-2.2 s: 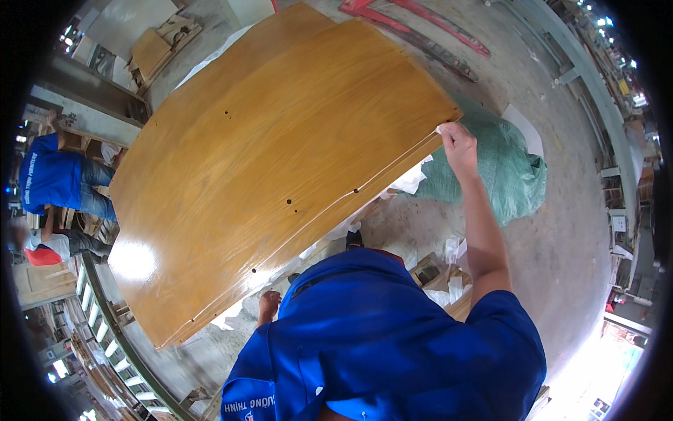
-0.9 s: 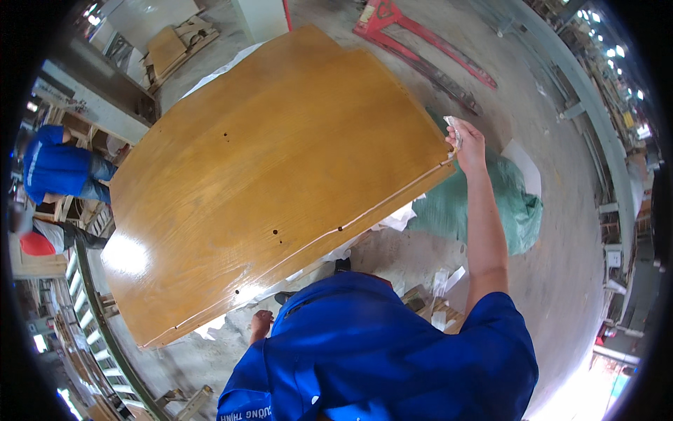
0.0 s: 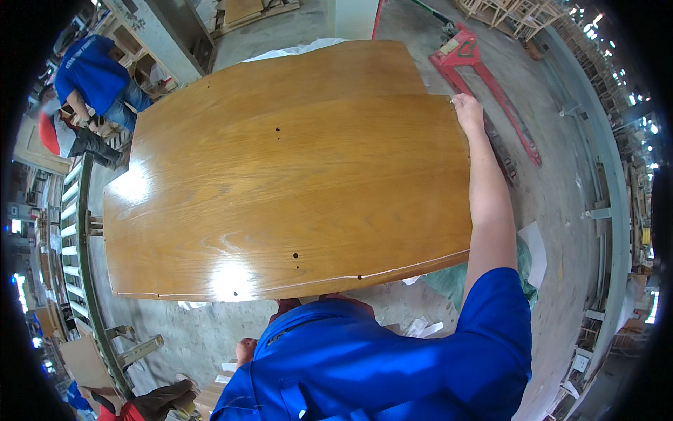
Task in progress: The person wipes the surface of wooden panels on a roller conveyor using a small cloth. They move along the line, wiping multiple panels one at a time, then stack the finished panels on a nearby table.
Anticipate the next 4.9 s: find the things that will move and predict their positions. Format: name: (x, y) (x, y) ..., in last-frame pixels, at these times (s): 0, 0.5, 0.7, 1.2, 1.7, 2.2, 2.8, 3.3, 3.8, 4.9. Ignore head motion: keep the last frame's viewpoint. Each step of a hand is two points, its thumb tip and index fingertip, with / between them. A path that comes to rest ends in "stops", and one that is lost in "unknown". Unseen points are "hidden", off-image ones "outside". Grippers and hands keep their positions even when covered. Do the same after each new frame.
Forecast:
small white cloth-like glue pouch: (454, 101) (456, 109) (466, 125) (476, 162) (478, 171) (490, 223) (498, 236) (274, 295) (184, 316) (172, 324)
left hand: (255, 338)/(254, 339) (255, 333)/(255, 334) (257, 329)/(256, 328) (256, 324)/(256, 325) (255, 325)/(254, 324) (255, 312)/(254, 312) (252, 329)/(251, 326) (275, 311)/(286, 301) (186, 331)/(189, 327) (170, 333)/(187, 331)
right hand: (453, 95)/(453, 94) (458, 106)/(459, 105) (465, 120)/(465, 119) (477, 159)/(477, 157) (480, 169)/(480, 168) (493, 223)/(491, 221) (503, 238)/(502, 228) (271, 306)/(273, 261) (183, 339)/(173, 312) (169, 340)/(162, 334)

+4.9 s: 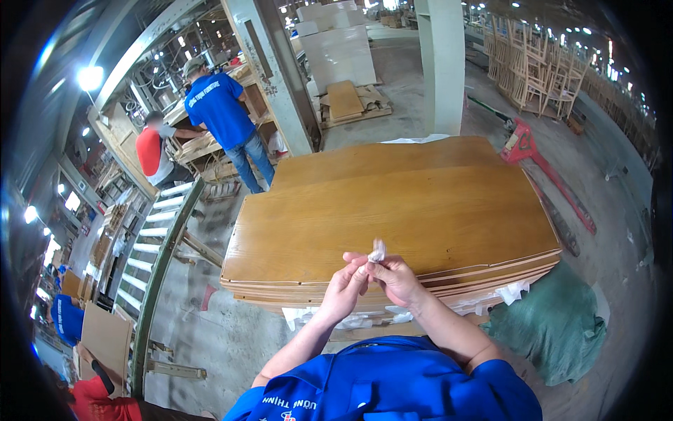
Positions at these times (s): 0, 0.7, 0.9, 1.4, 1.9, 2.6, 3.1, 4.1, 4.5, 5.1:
small white cloth-like glue pouch: (376, 253) (428, 221) (427, 220) (421, 240) (425, 232) (427, 225) (424, 212) (446, 184) (441, 182) (434, 179)
left hand: (364, 267)/(375, 273) (410, 261)/(411, 274) (412, 265)/(413, 279) (409, 250)/(427, 262) (416, 254)/(416, 253) (420, 256)/(421, 255) (393, 265)/(392, 263) (369, 319)/(368, 320) (356, 366)/(354, 367) (351, 390)/(351, 392)
right hand: (370, 264)/(356, 265) (425, 222)/(414, 228) (426, 219)/(416, 225) (420, 237)/(408, 250) (421, 244)/(408, 243) (431, 222)/(422, 228) (427, 218)/(421, 215) (439, 177)/(437, 178) (434, 173)/(431, 174) (430, 175)/(429, 177)

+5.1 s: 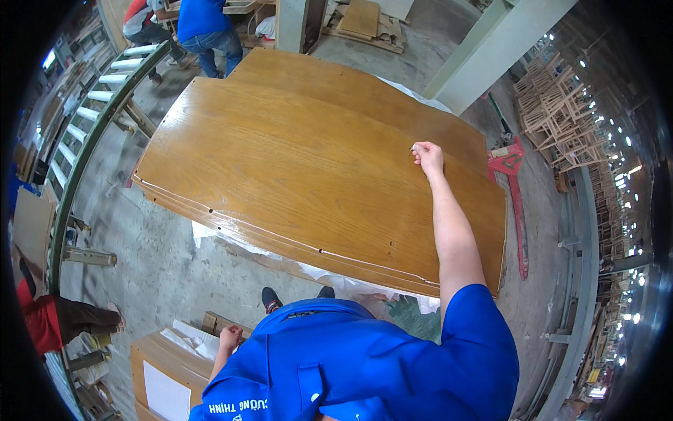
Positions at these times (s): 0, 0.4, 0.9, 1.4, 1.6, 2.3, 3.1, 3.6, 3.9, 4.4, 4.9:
small white cloth-like glue pouch: (415, 149) (416, 152) (414, 175) (404, 217) (400, 235) (396, 250) (399, 244) (407, 195) (412, 161) (411, 146) (382, 110)
left hand: (242, 329)/(241, 330) (243, 325)/(243, 326) (243, 319)/(244, 321) (243, 315)/(243, 316) (243, 315)/(242, 316) (242, 312)/(241, 314) (246, 316)/(246, 318) (254, 321)/(253, 323) (261, 329)/(260, 332) (268, 337)/(265, 338) (250, 325)/(250, 327)
right hand: (415, 143)/(412, 144) (416, 145)/(413, 147) (414, 169)/(412, 170) (405, 215)/(403, 216) (402, 234)/(400, 236) (398, 250)/(396, 250) (398, 243)/(398, 242) (407, 194)/(405, 193) (411, 157)/(410, 158) (410, 142)/(410, 143) (383, 109)/(380, 101)

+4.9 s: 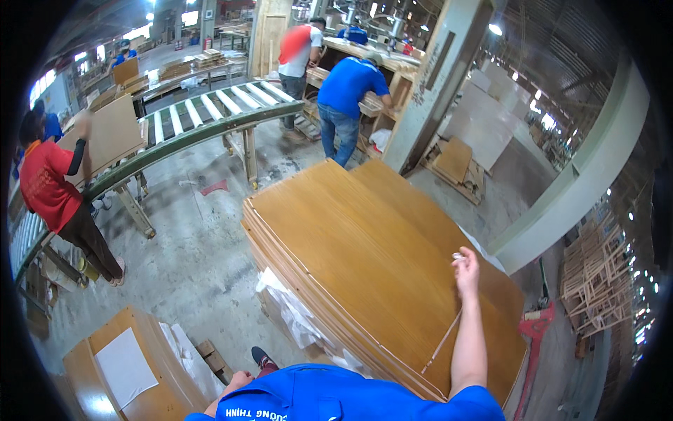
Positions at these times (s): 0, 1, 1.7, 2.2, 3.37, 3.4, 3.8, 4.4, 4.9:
small white cloth-like glue pouch: (459, 257) (259, 183) (184, 163) (129, 198) (58, 278) (56, 281) (47, 296) hidden hidden
left hand: (257, 375)/(254, 376) (186, 330)/(187, 331) (159, 250)/(160, 253) (126, 283)/(130, 288) (89, 315)/(92, 318) (86, 319)/(89, 323) (72, 336)/(72, 336) (58, 344)/(60, 346) (49, 342)/(52, 345)
right hand: (460, 256)/(460, 250) (254, 174)/(256, 181) (180, 162)/(183, 168) (129, 200)/(129, 201) (59, 275)/(62, 277) (57, 278)/(61, 281) (48, 296)/(50, 299) (38, 265)/(43, 270) (42, 289)/(45, 291)

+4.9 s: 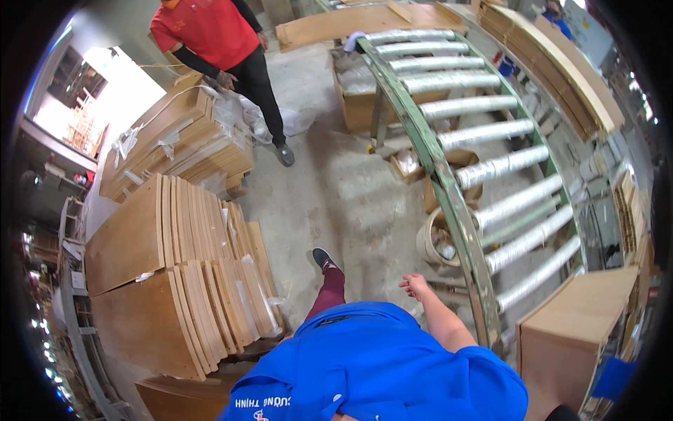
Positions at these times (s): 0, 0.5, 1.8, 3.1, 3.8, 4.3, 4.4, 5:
long wooden panel with cross battens: (368, 22) (368, 22) (368, 22) (368, 22) (368, 22) (368, 22) (368, 22) (389, 54)
left hand: (298, 333)/(297, 333) (271, 193)/(270, 197) (365, 55)/(363, 48) (350, 40)/(353, 40) (335, 64)/(338, 76) (364, 81)/(368, 98) (363, 78)/(358, 89) (352, 40)/(351, 44)
right hand: (404, 276)/(403, 277) (396, 203)/(398, 211) (369, 89)/(367, 96) (334, 76)/(332, 80) (321, 91)/(320, 95) (310, 132)/(308, 133) (315, 120)/(313, 123) (336, 95)/(329, 90)

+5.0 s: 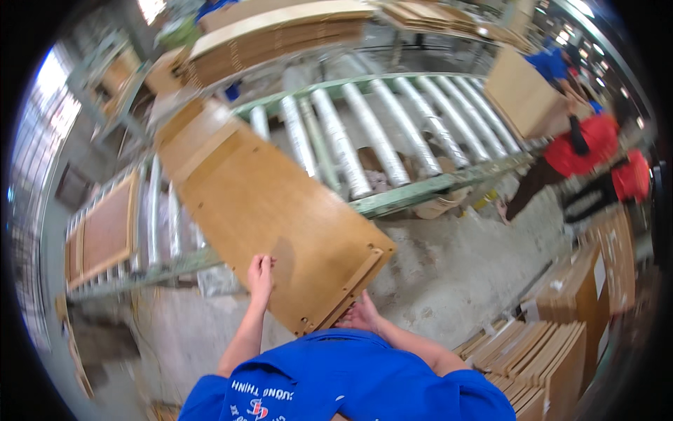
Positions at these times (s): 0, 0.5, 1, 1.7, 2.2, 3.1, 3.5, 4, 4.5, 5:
long wooden panel with cross battens: (271, 213) (290, 185) (312, 159) (336, 146) (332, 162) (305, 166) (326, 154) stops
left hand: (267, 259)/(270, 262) (275, 262)/(275, 262) (263, 214)/(262, 215) (280, 146)/(271, 149) (283, 175)/(272, 182) (273, 220)/(269, 220) (378, 392)/(376, 394) (324, 304)/(323, 314) (460, 221)/(450, 224) (428, 247)/(422, 252)
right hand: (364, 287)/(337, 300) (431, 240)/(421, 249) (427, 242)/(448, 232) (466, 228)/(478, 225) (478, 184)/(486, 180) (374, 185)/(378, 187) (406, 251)/(413, 248) (437, 240)/(438, 241) (508, 251)/(509, 254) (488, 225)/(489, 230)

